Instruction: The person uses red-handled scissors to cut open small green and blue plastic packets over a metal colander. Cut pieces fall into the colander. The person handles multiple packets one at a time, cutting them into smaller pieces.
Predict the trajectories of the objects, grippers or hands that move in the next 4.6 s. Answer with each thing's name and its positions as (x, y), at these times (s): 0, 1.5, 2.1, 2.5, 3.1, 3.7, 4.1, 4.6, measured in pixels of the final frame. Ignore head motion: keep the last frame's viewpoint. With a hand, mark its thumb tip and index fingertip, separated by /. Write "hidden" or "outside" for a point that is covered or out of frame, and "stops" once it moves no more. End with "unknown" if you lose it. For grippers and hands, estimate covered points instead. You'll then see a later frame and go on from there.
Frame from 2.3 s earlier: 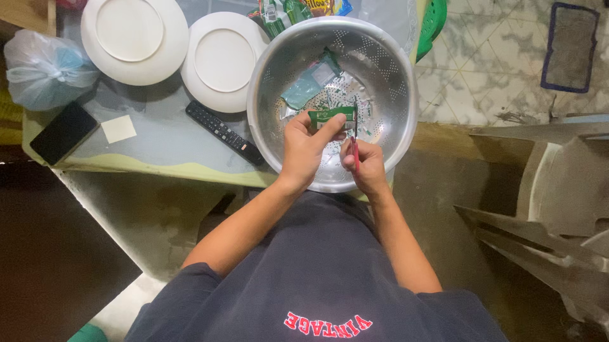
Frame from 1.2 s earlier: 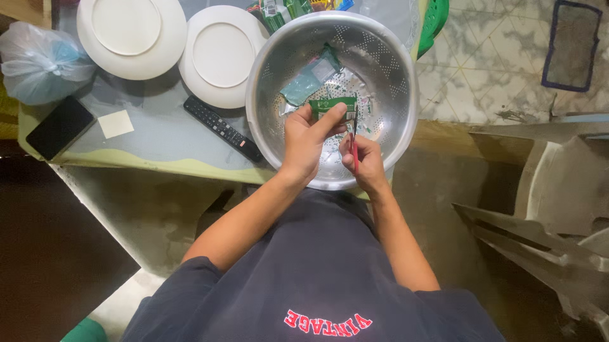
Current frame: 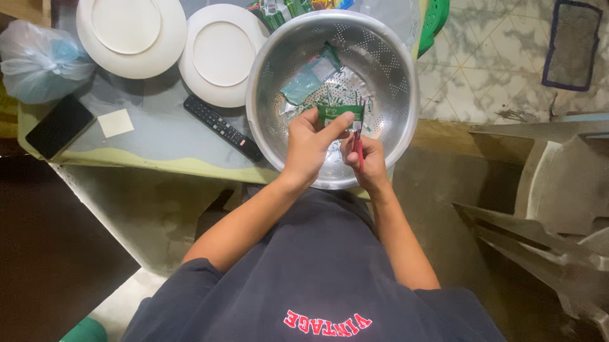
small green plastic packet: (341, 115) (331, 107) (341, 119) (341, 120) (336, 109) (337, 111) (337, 112) (342, 117)
left hand: (346, 118)/(344, 118) (336, 108)/(337, 103) (347, 120)/(350, 119) (348, 122)/(348, 121) (342, 112)/(343, 109) (344, 113)/(347, 113) (344, 112)/(347, 111) (349, 120)/(350, 120)

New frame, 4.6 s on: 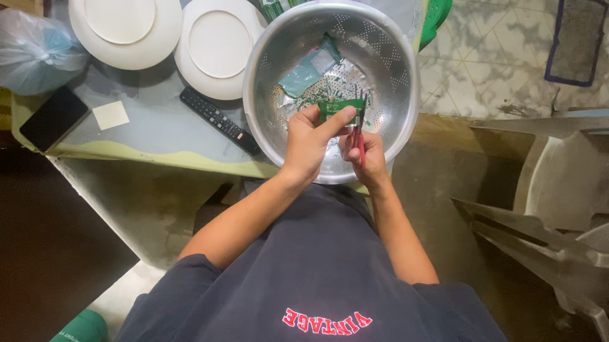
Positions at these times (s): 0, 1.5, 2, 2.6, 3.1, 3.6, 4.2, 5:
small green plastic packet: (341, 109) (339, 110) (337, 110) (337, 103) (337, 103) (339, 105) (345, 111) (332, 99)
left hand: (348, 112)/(349, 112) (347, 113)/(346, 113) (343, 112)/(344, 113) (342, 105)/(346, 104) (342, 105)/(348, 105) (344, 107)/(346, 111) (349, 113)/(353, 115) (337, 99)/(343, 89)

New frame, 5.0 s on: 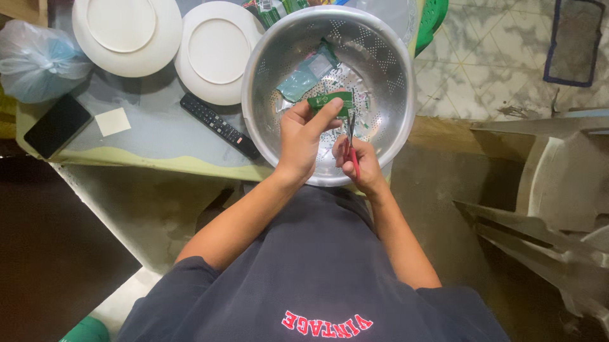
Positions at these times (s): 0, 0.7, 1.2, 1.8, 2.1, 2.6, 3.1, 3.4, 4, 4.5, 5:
small green plastic packet: (330, 104) (332, 108) (337, 117) (337, 116) (334, 111) (334, 108) (333, 108) (334, 108) (339, 112) (340, 115) (335, 106)
left hand: (335, 104)/(341, 93) (338, 109)/(337, 95) (341, 118)/(341, 124) (343, 117)/(344, 123) (338, 114)/(342, 115) (339, 110)/(345, 111) (339, 110)/(345, 110) (339, 109)/(345, 109) (343, 113)/(347, 114) (346, 116)/(348, 120) (340, 108)/(346, 108)
right hand: (347, 167)/(341, 161) (350, 166)/(344, 163) (348, 161)/(339, 151) (346, 158)/(347, 159) (349, 154)/(348, 159) (343, 162)/(344, 160) (343, 162)/(346, 161) (342, 160)/(347, 163) (348, 162)/(347, 161) (350, 160)/(347, 162) (344, 164)/(346, 162)

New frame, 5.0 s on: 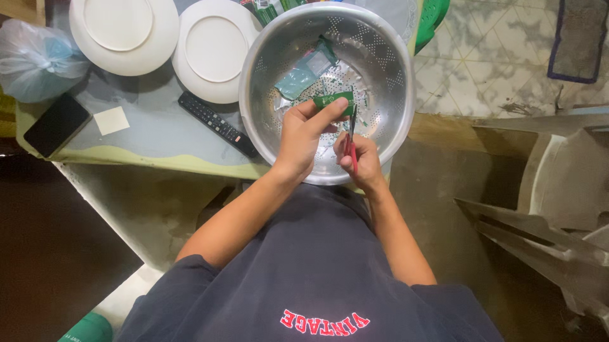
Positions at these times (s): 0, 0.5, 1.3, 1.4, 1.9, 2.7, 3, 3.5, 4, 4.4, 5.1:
small green plastic packet: (334, 103) (336, 104) (336, 106) (338, 108) (342, 114) (337, 103) (339, 104) (340, 104) (339, 104) (338, 104) (345, 113)
left hand: (339, 104)/(345, 104) (342, 107)/(346, 110) (343, 108)/(347, 111) (344, 110)/(348, 111) (348, 115)/(350, 121) (341, 105)/(344, 114) (343, 105)/(345, 117) (343, 106)/(346, 115) (343, 105)/(344, 117) (343, 105)/(344, 117) (348, 115)/(344, 128)

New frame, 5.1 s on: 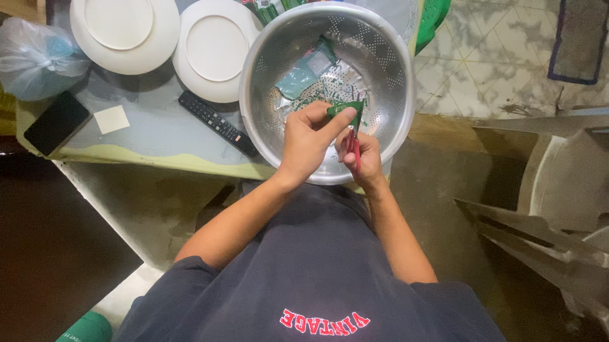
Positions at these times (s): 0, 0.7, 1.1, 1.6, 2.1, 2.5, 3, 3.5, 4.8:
small green plastic packet: (345, 112) (344, 111) (340, 106) (340, 102) (338, 99) (339, 98) (338, 100) (348, 108) (340, 109)
left hand: (349, 114)/(345, 127) (348, 114)/(337, 129) (344, 106)/(343, 121) (343, 104)/(342, 116) (341, 102)/(342, 111) (343, 101)/(342, 116) (343, 103)/(342, 114) (352, 114)/(348, 124) (344, 115)/(346, 113)
right hand: (349, 160)/(344, 158) (350, 158)/(352, 159) (345, 158)/(345, 154) (341, 159)/(346, 157) (338, 158)/(344, 157) (339, 158)/(344, 157) (337, 155)/(342, 158) (346, 158)/(347, 158) (341, 146)/(341, 153)

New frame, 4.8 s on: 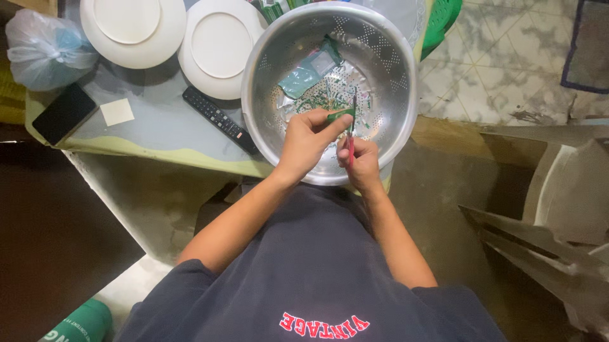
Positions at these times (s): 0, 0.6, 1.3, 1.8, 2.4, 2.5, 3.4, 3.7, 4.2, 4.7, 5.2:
red-handled scissors: (351, 134) (341, 144) (323, 137) (317, 139) (316, 133) (316, 132) (338, 130) (349, 137) (351, 128) outside outside
small green plastic packet: (343, 116) (316, 121) (291, 136) (296, 122) (291, 112) (293, 116) (354, 150) (359, 155) (344, 103) hidden hidden
left hand: (346, 122)/(348, 119) (315, 124)/(319, 118) (294, 142)/(296, 136) (296, 125)/(292, 116) (289, 114)/(287, 108) (289, 116)/(288, 111) (348, 151)/(349, 149) (353, 154)/(354, 153) (338, 102)/(337, 93) outside outside
right hand: (342, 152)/(342, 158) (328, 152)/(339, 161) (312, 147)/(326, 157) (305, 146)/(320, 158) (306, 144)/(321, 150) (308, 146)/(324, 152) (341, 149)/(340, 143) (345, 159)/(345, 146) (339, 134)/(345, 148) outside outside

